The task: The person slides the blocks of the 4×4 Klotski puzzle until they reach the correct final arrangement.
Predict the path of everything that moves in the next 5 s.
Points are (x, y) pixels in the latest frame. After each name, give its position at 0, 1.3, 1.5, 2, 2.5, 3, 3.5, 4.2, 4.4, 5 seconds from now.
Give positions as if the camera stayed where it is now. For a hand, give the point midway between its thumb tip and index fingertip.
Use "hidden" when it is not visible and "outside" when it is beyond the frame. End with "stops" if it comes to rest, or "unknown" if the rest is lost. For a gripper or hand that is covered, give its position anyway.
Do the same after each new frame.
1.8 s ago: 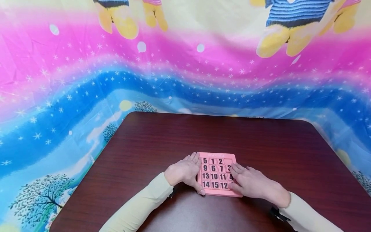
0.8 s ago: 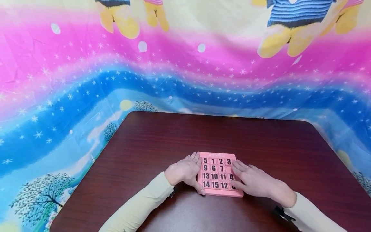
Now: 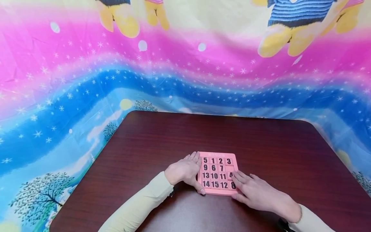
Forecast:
pink number 8 tile: (233, 186) (233, 186) (233, 185) (232, 185) (232, 184) (231, 177) stops
pink number 12 tile: (224, 185) (224, 185) (224, 185) (224, 185) (224, 185) (224, 185) (224, 184) (227, 184) (230, 185) (233, 185)
right hand: (234, 187) (237, 199) (236, 199) (236, 197) (236, 195) (234, 189) (228, 198) (224, 208) (227, 208) (226, 205)

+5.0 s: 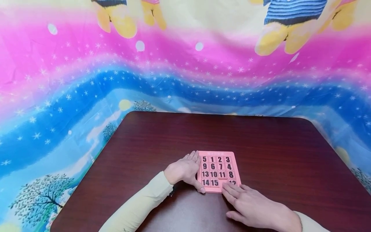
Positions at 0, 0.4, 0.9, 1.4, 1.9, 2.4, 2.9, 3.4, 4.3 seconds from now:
pink number 15 tile: (214, 183) (214, 183) (217, 183) (224, 184) hidden hidden hidden hidden hidden
pink number 14 tile: (205, 182) (205, 182) (205, 182) (205, 182) (205, 183) (209, 183) (214, 183) hidden hidden
right hand: (225, 203) (213, 204) (216, 205) (221, 205) (211, 198) (214, 197) (220, 196) (211, 184) (210, 185)

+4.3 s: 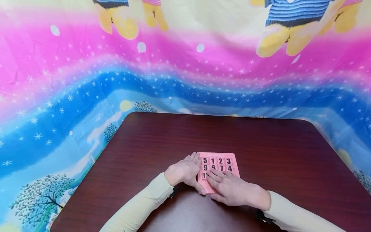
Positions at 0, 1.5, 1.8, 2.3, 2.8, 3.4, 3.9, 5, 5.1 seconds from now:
pink number 13 tile: (206, 176) (206, 184) stops
pink number 9 tile: (205, 168) (205, 168) (206, 168) (206, 172) (206, 176) stops
pink number 5 tile: (205, 160) (205, 160) (205, 160) (205, 160) (205, 160) (205, 162) (205, 163) (205, 168) (205, 168)
right hand: (211, 187) (211, 177) (210, 177) (210, 182) (211, 183) unknown

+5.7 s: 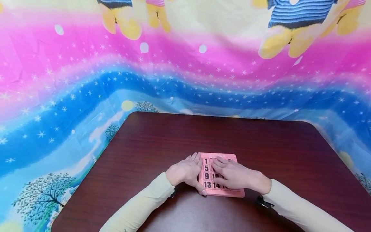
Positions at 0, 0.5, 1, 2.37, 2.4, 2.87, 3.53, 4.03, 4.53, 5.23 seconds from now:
pink number 2 tile: (222, 161) (221, 161) (216, 161) stops
right hand: (214, 173) (223, 175) (218, 175) (230, 175) (229, 175) (222, 175) (234, 180) (234, 180) (233, 174) (233, 175)

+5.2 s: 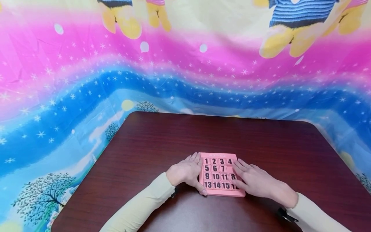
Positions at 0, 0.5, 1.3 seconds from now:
pink number 8 tile: (233, 177) (233, 177) (231, 169)
right hand: (234, 175) (235, 186) unknown

